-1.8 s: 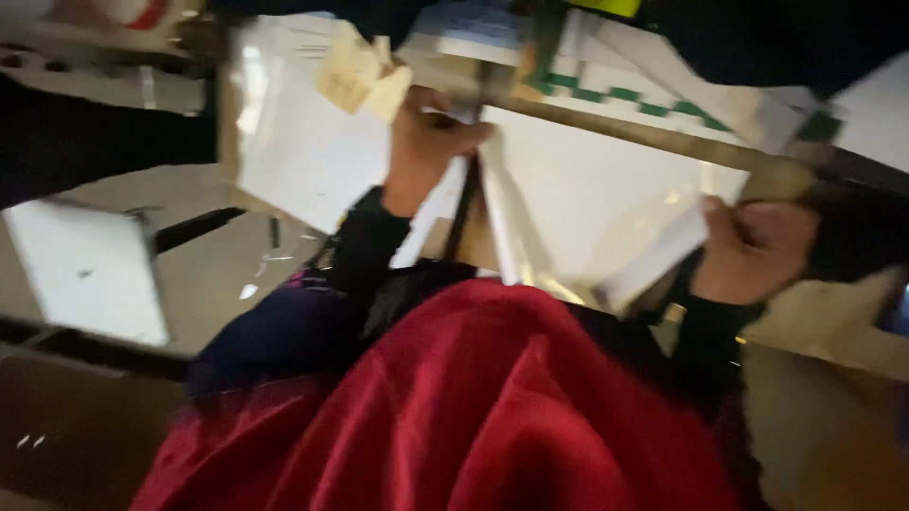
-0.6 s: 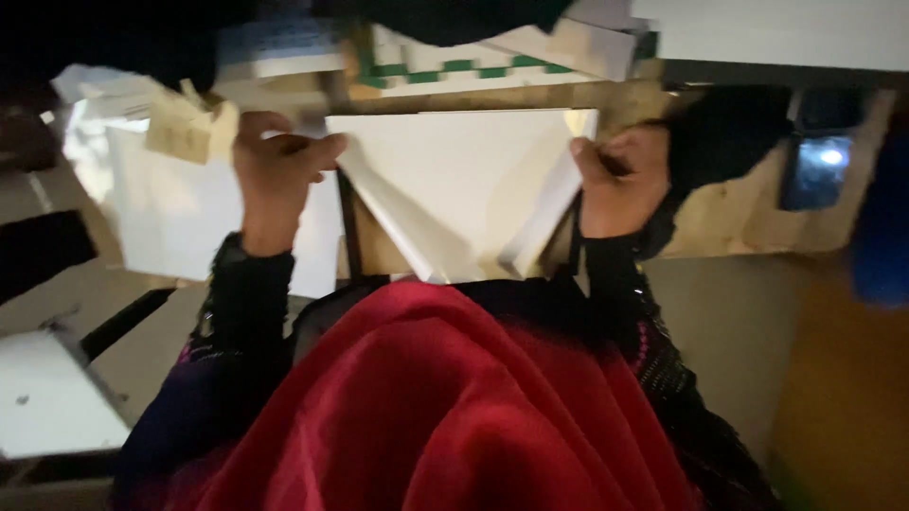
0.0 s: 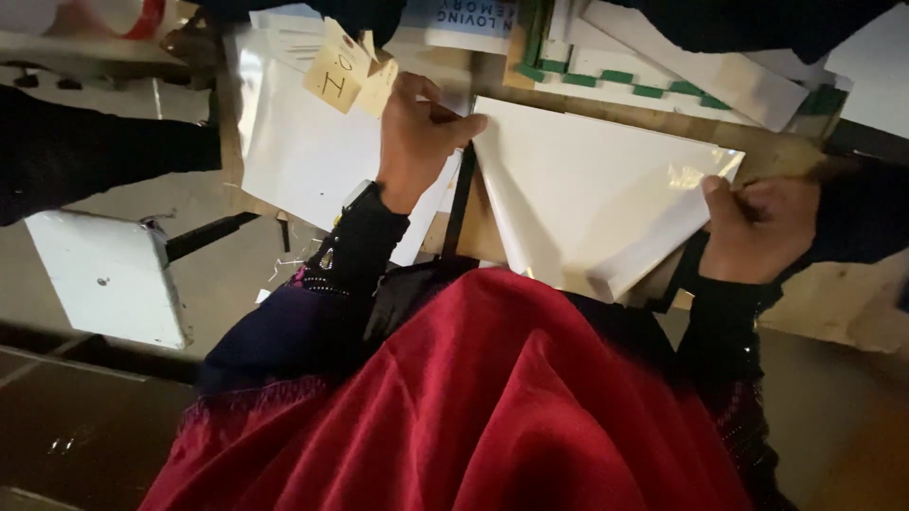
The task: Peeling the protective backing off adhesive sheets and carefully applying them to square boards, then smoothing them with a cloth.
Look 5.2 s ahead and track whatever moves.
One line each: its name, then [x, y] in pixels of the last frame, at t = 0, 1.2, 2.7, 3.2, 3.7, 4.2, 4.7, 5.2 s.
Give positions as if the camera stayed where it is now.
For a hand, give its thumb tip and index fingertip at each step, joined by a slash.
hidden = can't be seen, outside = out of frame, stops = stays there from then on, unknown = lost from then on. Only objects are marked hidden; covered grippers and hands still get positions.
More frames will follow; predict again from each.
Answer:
white glossy adhesive sheet: [594, 196] [587, 228] stops
black cloth: [859, 213] [854, 233] [572, 248] [567, 143] [621, 138] [735, 199] [613, 248] [696, 224]
left hand: [484, 121]/[439, 104] [433, 254]/[435, 139] [428, 261]/[415, 215] [426, 281]/[399, 220] [521, 193]/[494, 115] [530, 231]/[498, 128] [513, 194]/[508, 126] [517, 190]/[500, 126]
right hand: [711, 175]/[729, 224] [679, 329]/[778, 217] [485, 251]/[468, 220] [480, 107]/[465, 94] [539, 189]/[545, 136] [724, 223]/[713, 225] [532, 218]/[529, 181] [655, 205]/[669, 169]

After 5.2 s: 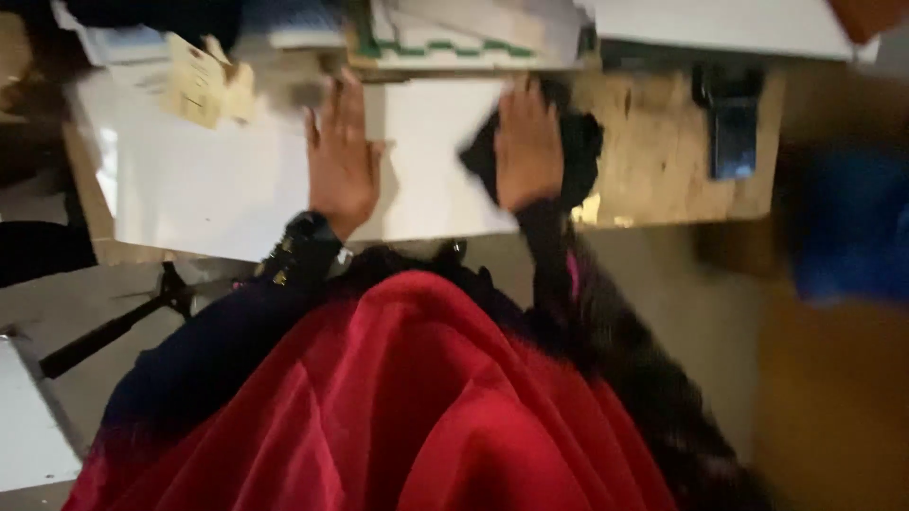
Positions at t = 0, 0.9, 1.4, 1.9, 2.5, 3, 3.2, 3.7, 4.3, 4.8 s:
black cloth: [547, 149] [507, 220] [567, 210] [496, 218] [451, 131] [456, 132] [533, 104] [508, 105] [456, 227] [424, 212]
left hand: [388, 139]/[355, 84] [386, 134]/[357, 79] [330, 134]/[313, 78] [326, 142]/[337, 101] [315, 124]/[296, 68] [324, 152]/[327, 80] [331, 145]/[313, 78] [334, 140]/[317, 81] [357, 241]/[316, 185] [355, 239]/[310, 190]
right hand: [507, 135]/[508, 104] [463, 224]/[445, 194] [566, 214]/[568, 194] [421, 208]/[398, 192] [379, 190]/[351, 171] [389, 156]/[356, 122] [493, 128]/[470, 93] [472, 124]/[466, 90] [394, 207]/[346, 182] [396, 193]/[348, 163]

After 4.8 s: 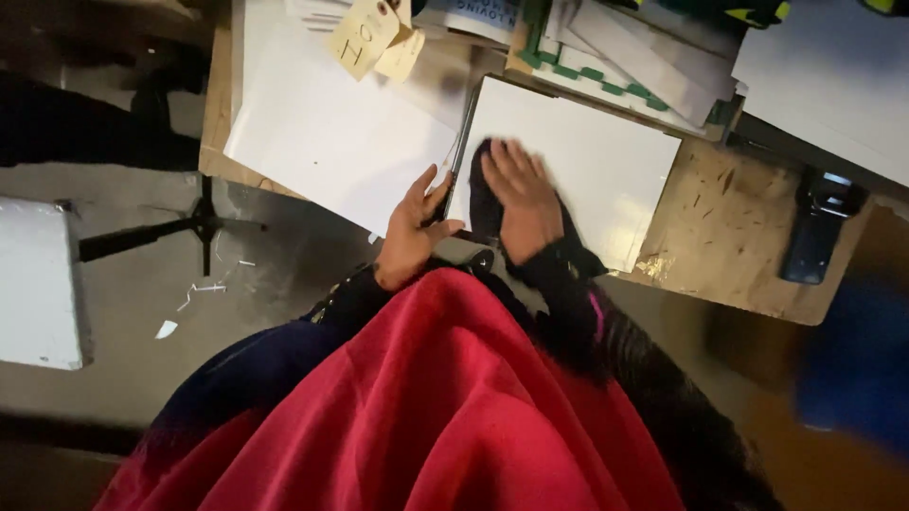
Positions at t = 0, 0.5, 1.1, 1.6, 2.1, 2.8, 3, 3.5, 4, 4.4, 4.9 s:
white glossy adhesive sheet: [572, 173] [572, 173] [572, 173] [572, 173] [572, 173] [611, 190] [630, 193] [643, 201] [695, 242] hidden hidden
black cloth: [525, 216] [561, 183] [614, 233] [637, 284] [769, 240] [767, 248] stops
brown board with green border: hidden hidden hidden hidden hidden [487, 154] [490, 151] [521, 172] [430, 190] [575, 197] [592, 187]
left hand: [466, 221]/[436, 162] [466, 224]/[455, 170] [483, 226]/[461, 172] [484, 228]/[470, 170] [461, 216]/[463, 184] [469, 164]/[446, 156] [517, 156]/[458, 156] [547, 189]/[501, 173] [343, 218]/[347, 199] [512, 204]/[482, 157] [517, 174]/[496, 93]
right hand: [507, 190]/[479, 148] [539, 166]/[545, 127] [578, 217]/[605, 186] [662, 282]/[676, 260] [684, 220]/[704, 205] [680, 223]/[685, 225] [667, 225]/[682, 216] [691, 234]/[696, 225] [721, 282]/[728, 266] [636, 215]/[633, 203] [639, 254]/[662, 202]

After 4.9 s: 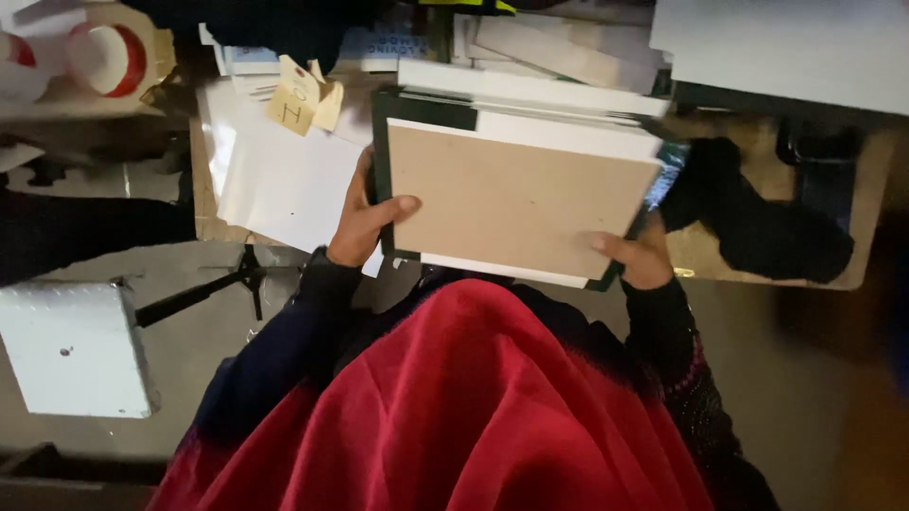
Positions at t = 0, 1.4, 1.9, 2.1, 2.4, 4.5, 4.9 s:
white glossy adhesive sheet: hidden hidden hidden hidden hidden outside [37, 270]
left hand: [414, 201]/[383, 133] [462, 181]/[410, 177] [392, 205]/[368, 166] [226, 261]/[224, 262] [163, 329]/[150, 348] outside outside
right hand: [595, 246]/[610, 188] [551, 179]/[587, 173] [602, 173]/[641, 174] [607, 175]/[600, 186] [430, 240]/[431, 242] [134, 269]/[94, 249] [122, 269]/[134, 259]

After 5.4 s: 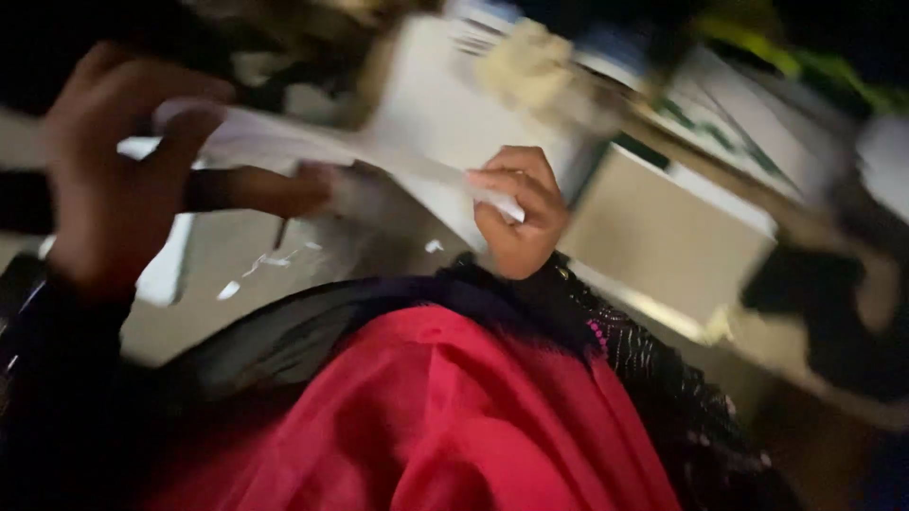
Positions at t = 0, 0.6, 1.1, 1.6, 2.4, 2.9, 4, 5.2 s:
white glossy adhesive sheet: [348, 153] [682, 267] [689, 235] [688, 229] [677, 229] [675, 230] [666, 234] [658, 236]
black cloth: [824, 312] [824, 312] [824, 312] [824, 312] [824, 312] [824, 312] [824, 312] [847, 326]
left hand: [204, 112]/[213, 97] [613, 175]/[606, 180] [632, 142]/[603, 122] [634, 136]/[595, 113] [630, 140]/[603, 116] [629, 143]/[602, 115] [563, 249]/[632, 148] [551, 205]/[554, 150]
right hand: [481, 190]/[473, 175] [783, 285]/[804, 294] [772, 245]/[795, 270] [768, 237]/[800, 261] [782, 238]/[806, 261] [782, 237]/[806, 260] [717, 342]/[784, 253] [778, 286]/[816, 263]

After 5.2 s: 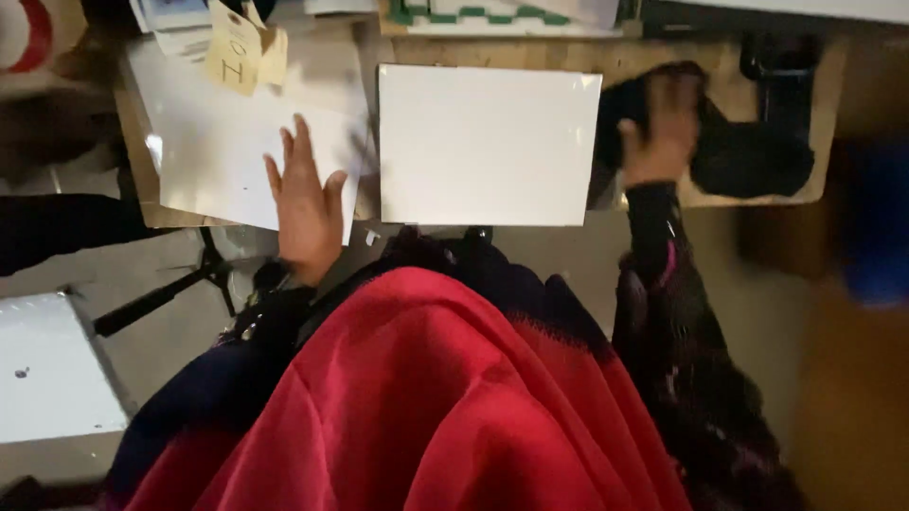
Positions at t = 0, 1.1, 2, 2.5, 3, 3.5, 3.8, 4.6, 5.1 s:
black cloth: [710, 135] [597, 131] [526, 203] [680, 211] [482, 128] [476, 53] [473, 102] [578, 49] [619, 79]
left hand: [345, 176]/[304, 124] [434, 126]/[416, 70] [439, 125]/[418, 71] [418, 160]/[347, 88] [394, 212]/[346, 156] [391, 211]/[337, 158] [395, 212]/[342, 160] [392, 205]/[352, 161] [393, 208]/[348, 168]
right hand: [628, 131]/[649, 92] [572, 129]/[580, 90] [458, 219]/[450, 197] [707, 202]/[723, 181] [405, 171]/[376, 136] [420, 62]/[401, 24] [408, 218]/[390, 177] [550, 127]/[539, 78] [633, 126]/[630, 121]

